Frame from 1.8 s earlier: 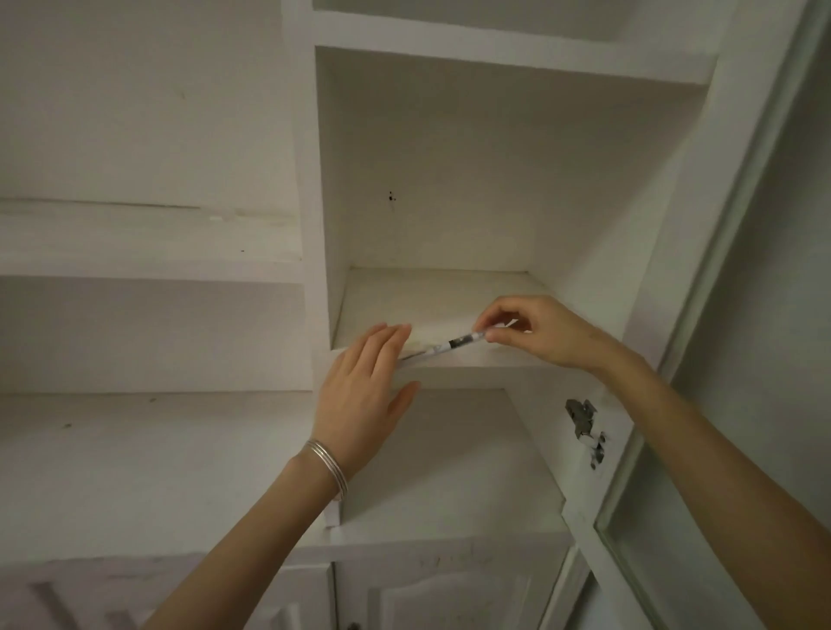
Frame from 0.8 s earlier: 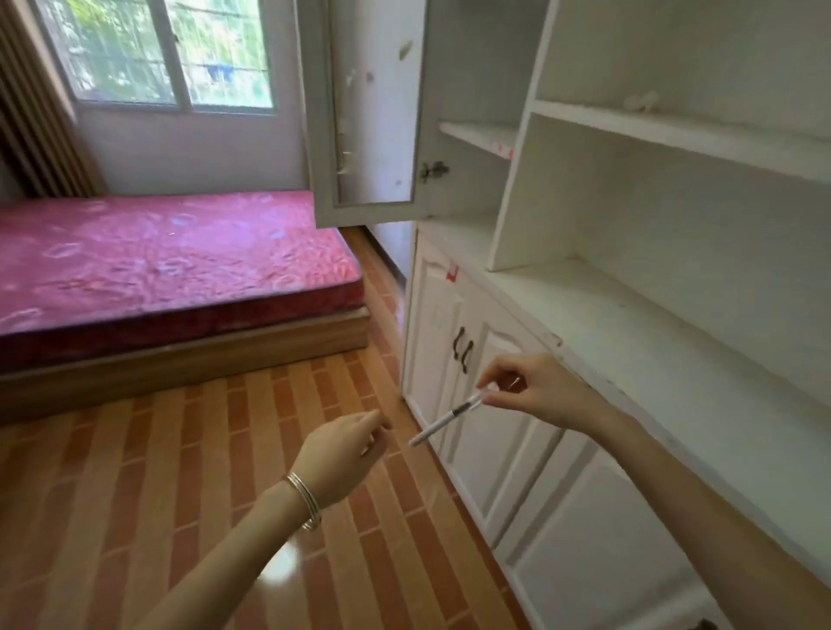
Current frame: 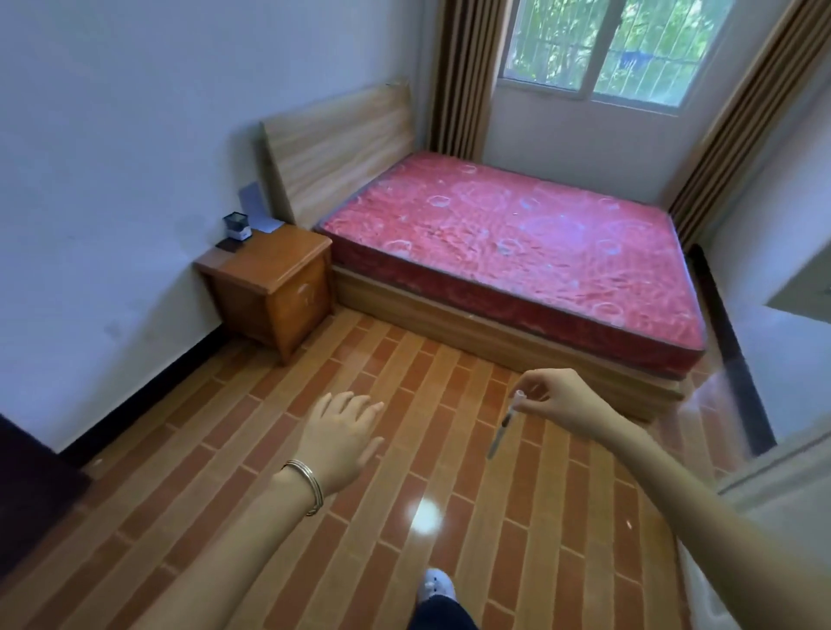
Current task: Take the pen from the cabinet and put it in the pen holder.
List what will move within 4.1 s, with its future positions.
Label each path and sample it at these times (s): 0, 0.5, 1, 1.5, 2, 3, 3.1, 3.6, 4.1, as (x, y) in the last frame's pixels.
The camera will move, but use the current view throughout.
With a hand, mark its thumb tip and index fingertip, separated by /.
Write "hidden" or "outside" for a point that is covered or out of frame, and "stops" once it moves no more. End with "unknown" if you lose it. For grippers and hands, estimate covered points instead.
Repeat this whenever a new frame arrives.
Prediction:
white and clear pen: (504, 425) (458, 271) (407, 205) (360, 160) (350, 135) (256, 166) (250, 171) (241, 195) (236, 204)
left hand: (375, 448)/(372, 416) (391, 292)/(384, 284) (345, 234)/(340, 223) (312, 198)/(308, 189) (313, 164)/(306, 158) (253, 200)/(245, 198) (257, 214)/(247, 211) (274, 252)/(254, 246) (272, 253)/(252, 246)
right hand: (512, 400)/(514, 400) (461, 256)/(458, 258) (407, 191)/(404, 194) (359, 149)/(357, 152) (349, 127)/(347, 129) (256, 160)/(255, 163) (252, 167)/(251, 169) (244, 190)/(243, 191) (240, 199)/(239, 201)

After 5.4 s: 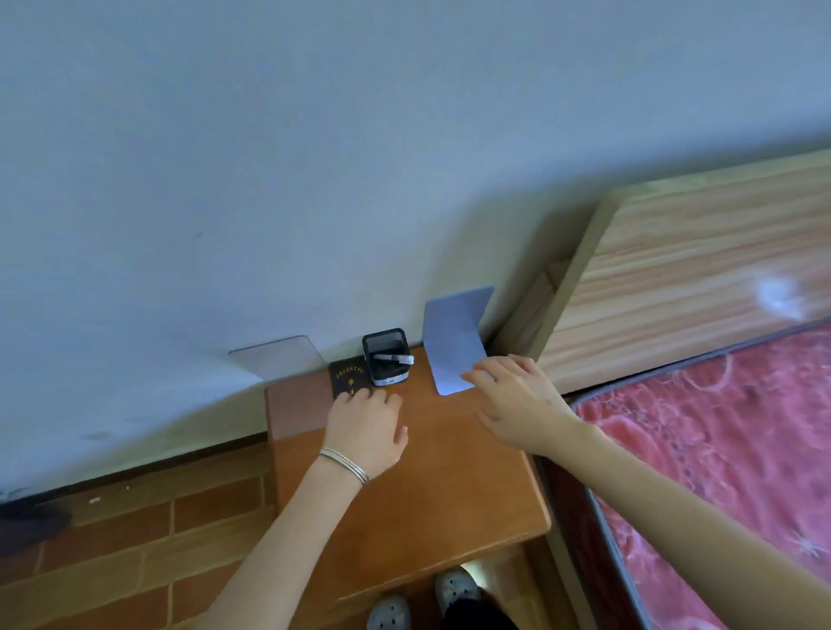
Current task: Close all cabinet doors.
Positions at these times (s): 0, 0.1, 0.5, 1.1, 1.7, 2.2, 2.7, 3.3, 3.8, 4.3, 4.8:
left hand: (406, 417)/(397, 395) (436, 416)/(425, 395) (794, 529)/(754, 470) unknown
right hand: (483, 408)/(469, 379) (518, 408)/(508, 377) outside unknown

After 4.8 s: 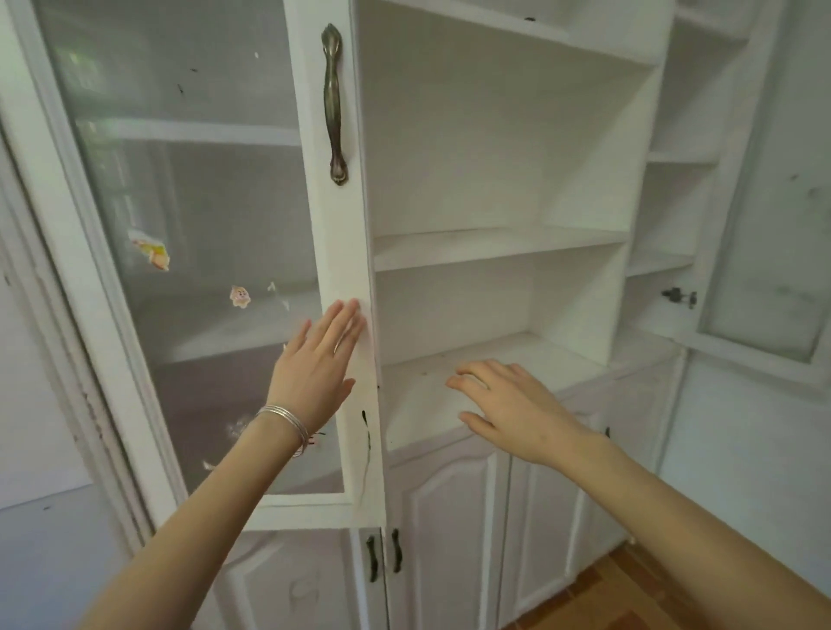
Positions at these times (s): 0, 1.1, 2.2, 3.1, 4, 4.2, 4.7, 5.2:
white glass cabinet door with yellow and pink stickers: (214, 221) (282, 203) hidden hidden hidden hidden hidden hidden
white glass cabinet door with cartoon sticker cluster: (783, 182) (783, 182) (783, 182) (783, 182) (783, 182) (794, 175) (783, 183) (732, 187)
left hand: (345, 385)/(355, 317) (340, 337)/(346, 292) (797, 440)/(800, 414) (811, 344)/(803, 333) (813, 304)/(817, 284) (819, 303)/(822, 285) (767, 307)/(770, 287) (725, 317)/(732, 290)
right hand: (465, 416)/(456, 387) (410, 342)/(400, 323) outside outside outside outside outside (802, 275)/(788, 252)

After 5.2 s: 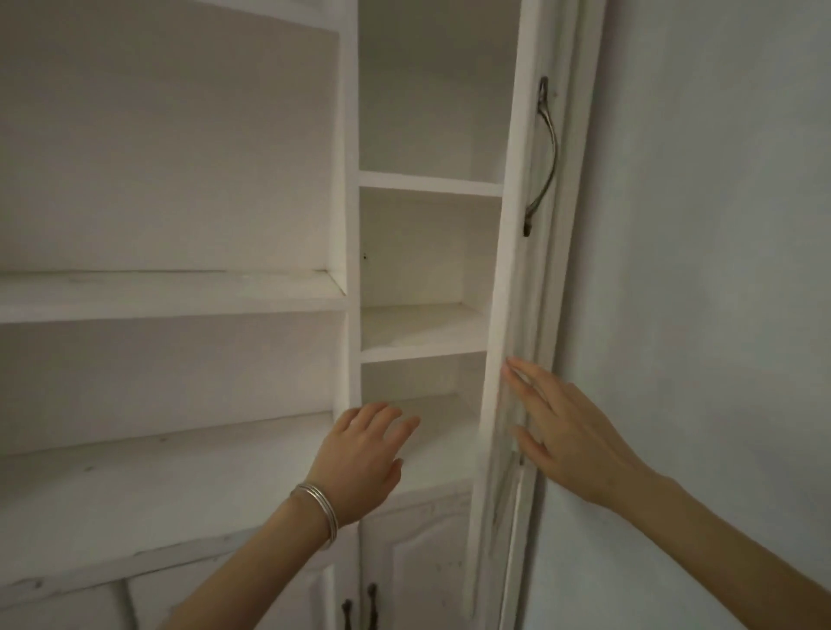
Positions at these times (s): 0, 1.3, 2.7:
white glass cabinet door with cartoon sticker cluster: (532, 234) (455, 230) (463, 225)
left hand: (395, 477)/(413, 426) (334, 392)/(333, 355) (317, 374)/(318, 337)
right hand: (515, 420)/(509, 365) (385, 336)/(372, 305) (378, 340)/(368, 286)

